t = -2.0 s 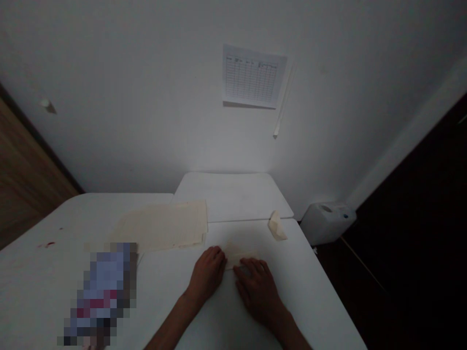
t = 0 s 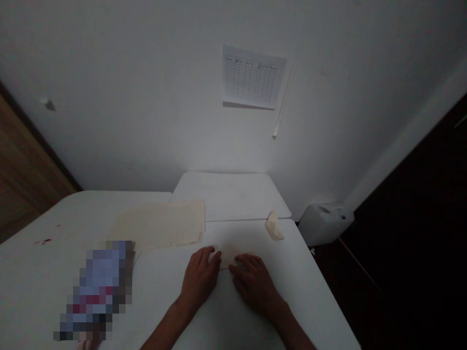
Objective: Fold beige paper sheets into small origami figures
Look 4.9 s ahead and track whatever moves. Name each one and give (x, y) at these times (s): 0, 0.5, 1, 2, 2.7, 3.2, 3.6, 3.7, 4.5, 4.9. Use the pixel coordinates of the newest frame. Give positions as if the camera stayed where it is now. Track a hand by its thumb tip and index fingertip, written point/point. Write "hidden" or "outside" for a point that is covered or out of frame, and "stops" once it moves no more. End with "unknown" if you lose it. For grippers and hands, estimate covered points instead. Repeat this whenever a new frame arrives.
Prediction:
left hand: (216, 263)/(221, 256) (213, 287)/(228, 270) (205, 289)/(213, 271) (210, 292)/(225, 271) (210, 290)/(211, 268) (206, 274)/(205, 266) (213, 264)/(216, 254) (213, 264)/(216, 254) (215, 263)/(219, 252) (216, 262)/(220, 250)
right hand: (237, 278)/(229, 268) (238, 278)/(228, 265) (238, 278)/(230, 268) (237, 279)/(228, 268) (246, 280)/(246, 258) (252, 272)/(250, 259) (242, 262)/(239, 248) (242, 262)/(239, 248) (240, 261)/(238, 246) (242, 256)/(242, 252)

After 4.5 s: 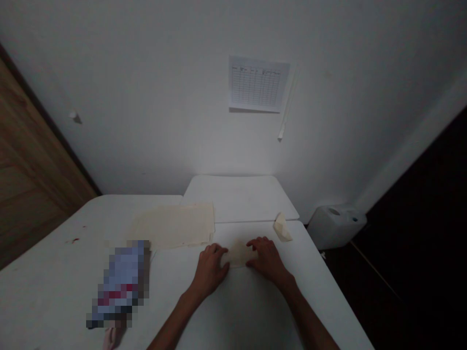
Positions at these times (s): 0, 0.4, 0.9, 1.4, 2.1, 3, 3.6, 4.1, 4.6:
partly folded beige paper sheet: (238, 255) (238, 253) (239, 259) (239, 261) (238, 268) (239, 266) (238, 261) stops
left hand: (225, 263)/(229, 252) (226, 262)/(230, 251) (224, 260)/(226, 263) (223, 270)/(229, 265) (217, 280)/(236, 266) (214, 277)/(232, 269) (226, 279)/(233, 277) (229, 275)/(230, 280) (228, 273)/(228, 278)
right hand: (249, 262)/(248, 247) (252, 257)/(251, 252) (255, 259)/(255, 260) (256, 262)/(249, 258) (249, 286)/(237, 265) (255, 270)/(247, 255) (249, 269)/(243, 267) (247, 268)/(242, 269) (242, 280)/(239, 281)

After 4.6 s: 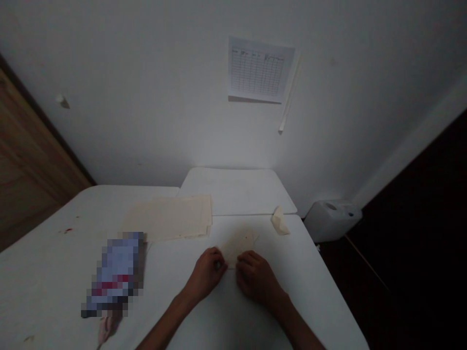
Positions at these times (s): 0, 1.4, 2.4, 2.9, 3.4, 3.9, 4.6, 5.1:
left hand: (224, 265)/(224, 269) (211, 283)/(223, 273) (211, 284)/(220, 271) (211, 284)/(219, 272) (210, 291)/(233, 274) (208, 291)/(223, 275) (208, 270)/(217, 260) (242, 270)/(246, 258)
right hand: (238, 272)/(236, 272) (235, 277)/(224, 270) (233, 276)/(220, 268) (244, 275)/(233, 268) (242, 276)/(232, 269) (246, 273)/(235, 266) (251, 244)/(245, 231) (252, 251)/(249, 231)

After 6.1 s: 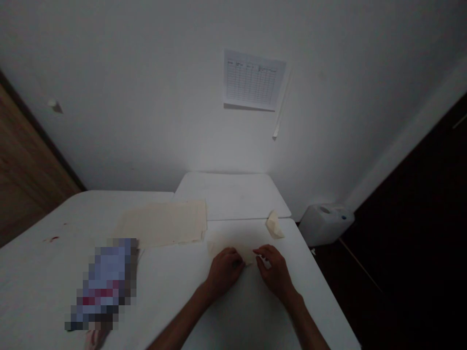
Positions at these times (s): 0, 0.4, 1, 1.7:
left hand: (242, 263)/(242, 266) (242, 263)/(242, 267) (239, 263)/(242, 266) (234, 273)/(245, 270)
right hand: (259, 258)/(253, 253) (255, 276)/(246, 267) (254, 275)/(247, 266) (254, 271)/(245, 260)

